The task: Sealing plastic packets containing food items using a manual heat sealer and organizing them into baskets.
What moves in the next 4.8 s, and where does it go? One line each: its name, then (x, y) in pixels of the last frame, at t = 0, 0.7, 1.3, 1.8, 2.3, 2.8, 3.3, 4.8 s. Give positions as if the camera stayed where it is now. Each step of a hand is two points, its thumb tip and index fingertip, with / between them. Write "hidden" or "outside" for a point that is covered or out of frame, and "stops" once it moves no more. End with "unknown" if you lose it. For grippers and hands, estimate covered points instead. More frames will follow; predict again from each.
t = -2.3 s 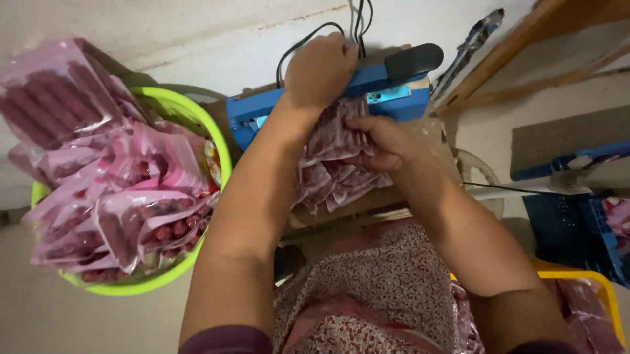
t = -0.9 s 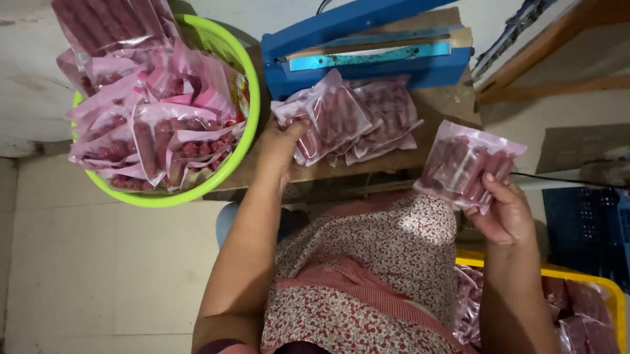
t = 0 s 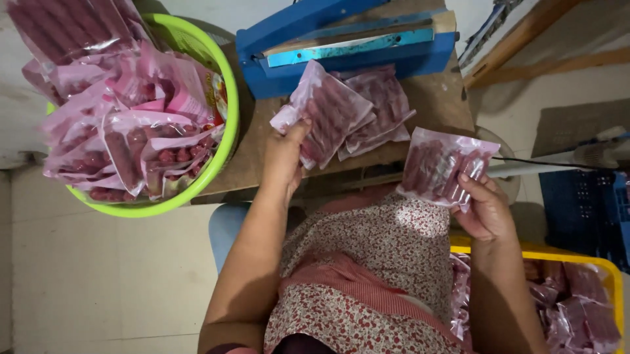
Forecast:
pink sausage packet: (446, 169) (391, 215) (402, 208) (380, 87) (368, 92) (358, 86) (354, 86) (348, 79)
pink sausage packet: (323, 114) (340, 98) (374, 98) hidden hidden hidden hidden hidden
pink sausage packet: (69, 25) (69, 25) (69, 25) (69, 25) (69, 25) (69, 25) (69, 25) (74, 13)
left hand: (308, 122)/(308, 112) (347, 101)/(323, 85) (365, 94)/(330, 79) (330, 82)/(332, 83) (346, 90)/(328, 66) (330, 116)/(321, 97) (365, 106)/(349, 65) (59, 24)/(53, 27)
right hand: (458, 180)/(460, 171) (401, 209)/(404, 208) (415, 211)/(418, 207) (411, 83)/(414, 63) (385, 96)/(402, 58) (394, 87)/(409, 62) (365, 133)/(369, 69) (322, 197)/(317, 184)

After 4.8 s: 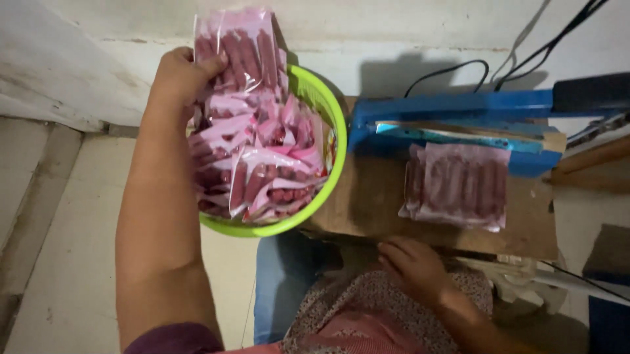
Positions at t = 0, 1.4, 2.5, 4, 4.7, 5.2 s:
pink sausage packet: (465, 184) (465, 184) (456, 178) (470, 175) (369, 181) (352, 165)
pink sausage packet: (236, 54) (417, 215) (531, 193) (585, 251) (567, 215) (473, 177)
left hand: (223, 60)/(214, 59) (386, 197)/(392, 194) (463, 144)/(468, 148) (441, 176)/(445, 146) (383, 190)/(385, 176) (442, 148)/(444, 147)
right hand: (381, 260)/(380, 246) (463, 206)/(455, 218) (534, 212)/(538, 180) (575, 274)/(589, 272) (554, 240)/(567, 222) (483, 175)/(491, 173)

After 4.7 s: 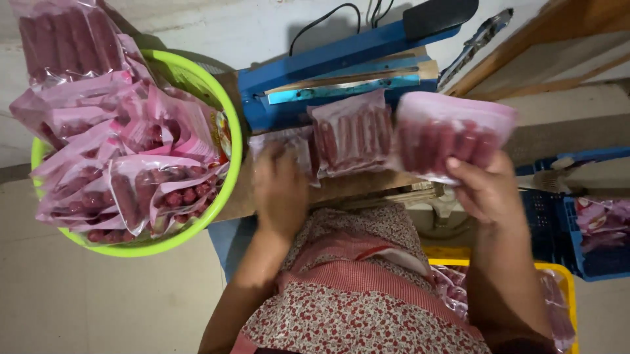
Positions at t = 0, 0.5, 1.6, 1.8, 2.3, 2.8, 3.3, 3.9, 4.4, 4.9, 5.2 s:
blue heat sealer: (340, 79) (340, 79) (340, 79) (340, 79) (340, 79) (339, 90) (340, 87) (336, 91) (339, 83) (346, 64) (346, 64)
pink sausage packet: (283, 155) (274, 138) stops
pink sausage packet: (453, 138) (368, 125) (353, 100) (350, 99) (363, 98) (372, 97) (372, 96) (365, 113) (361, 110) (353, 102) (355, 105)
left hand: (296, 162)/(293, 148) (334, 105)/(336, 103) (326, 105)/(316, 97) (323, 104)/(317, 96) (388, 6)/(376, 18) (392, 35)/(384, 37) (377, 43)/(379, 36) (379, 43)/(380, 39) (391, 29)/(386, 38) outside (79, 3)/(75, 14)
right hand: (444, 164)/(451, 145) (369, 123)/(377, 119) (367, 94)/(384, 72) (333, 149)/(347, 98) (331, 151)/(337, 108) (325, 151)/(337, 111) (325, 149)/(335, 111) (392, 108)/(394, 99) (376, 99)/(381, 100) (372, 99)/(384, 108) (370, 100)/(380, 99)

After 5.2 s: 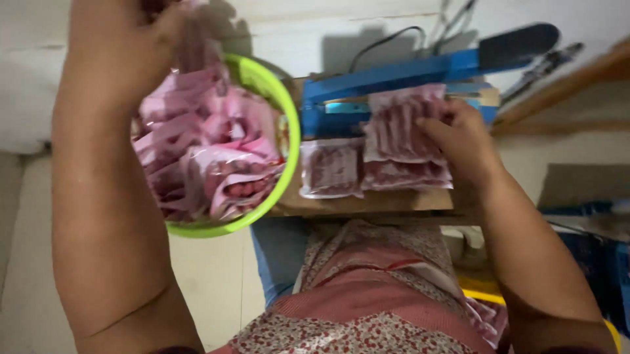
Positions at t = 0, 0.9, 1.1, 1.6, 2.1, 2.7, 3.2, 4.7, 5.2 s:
blue heat sealer: (404, 84) (404, 84) (404, 84) (404, 84) (404, 84) (404, 84) (404, 84) (387, 95) (397, 93)
pink sausage packet: (406, 124) (326, 157) stops
pink sausage packet: (187, 34) (173, 36) (167, 24) (349, 129) (409, 184) (391, 129) (398, 119) (401, 125) (401, 125)
left hand: (180, 12)/(176, 20) (160, 38)/(139, 36) (153, 33)/(127, 19) (324, 124)/(316, 100) (378, 155)/(377, 149) (367, 118)/(347, 105) (359, 115)/(352, 118) (354, 218)/(351, 211) (343, 236)/(342, 228)
right hand: (420, 121)/(431, 121) (354, 154)/(364, 117) (342, 148)/(345, 111) (393, 107)/(385, 106) (459, 159)/(450, 159) (425, 90)/(424, 96) (484, 81)/(482, 84) (485, 38)/(476, 34) (499, 58)/(516, 39)

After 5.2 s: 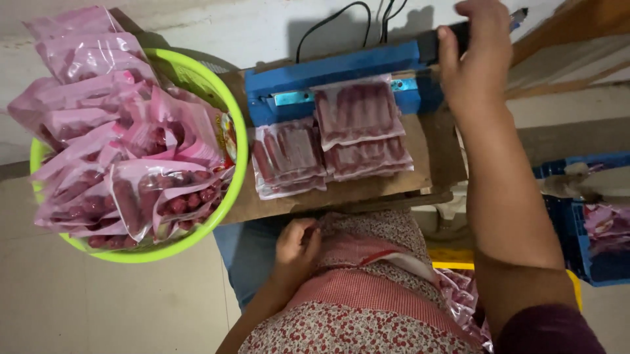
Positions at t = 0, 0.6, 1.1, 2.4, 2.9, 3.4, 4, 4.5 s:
pink sausage packet: (357, 111) (353, 108) (352, 109) (281, 153) stops
pink sausage packet: (190, 204) (190, 204) (190, 204) (190, 204) (190, 204) (190, 204) (158, 228) (276, 206)
left hand: (315, 232)/(314, 225) (313, 232)/(309, 223) (311, 229)/(310, 220) (182, 233)/(151, 199) (204, 227)/(163, 222) (210, 231)/(181, 227) (126, 258)/(134, 261) (205, 206)/(214, 205)
right hand: (448, 30)/(462, 8) (377, 93)/(397, 79) (368, 105)/(380, 88) (354, 191)/(351, 164) (310, 223)/(299, 201) (306, 236)/(293, 213) (282, 243)/(268, 204) (303, 184)/(295, 171)

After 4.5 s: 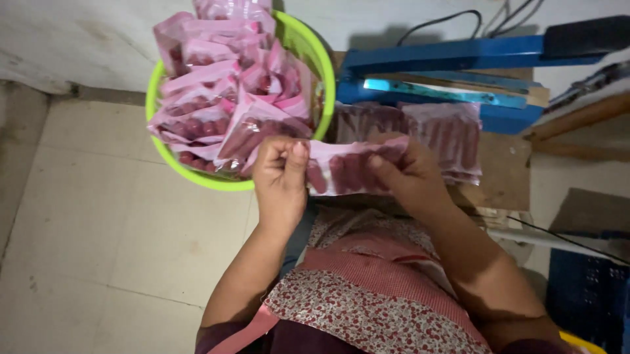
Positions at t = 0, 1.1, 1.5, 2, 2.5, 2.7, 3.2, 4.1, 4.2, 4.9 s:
blue heat sealer: (438, 79) (438, 79) (438, 79) (457, 50) (436, 69) (431, 74) (424, 79) (440, 73) stops
pink sausage packet: (352, 167) (432, 114) (443, 105) (444, 106) (444, 106) (444, 106) (444, 106) (441, 106) (441, 104) (421, 103)
left hand: (296, 146)/(299, 149) (399, 86)/(386, 86) (409, 104)/(400, 97) (391, 144)/(389, 139) (384, 154)/(383, 149) (381, 155)/(379, 150) (365, 195)/(366, 187) (356, 196)/(357, 188) (354, 198)/(355, 190) (335, 206)/(335, 198)
right hand: (376, 158)/(372, 145) (468, 82)/(473, 88) (500, 75)/(504, 82) (567, 12)/outside (540, 49)/(543, 25) (547, 50)/(541, 37) (550, 45)/(547, 32) (468, 110)/(496, 100) (464, 107)/(495, 95) (441, 116)/(484, 70)

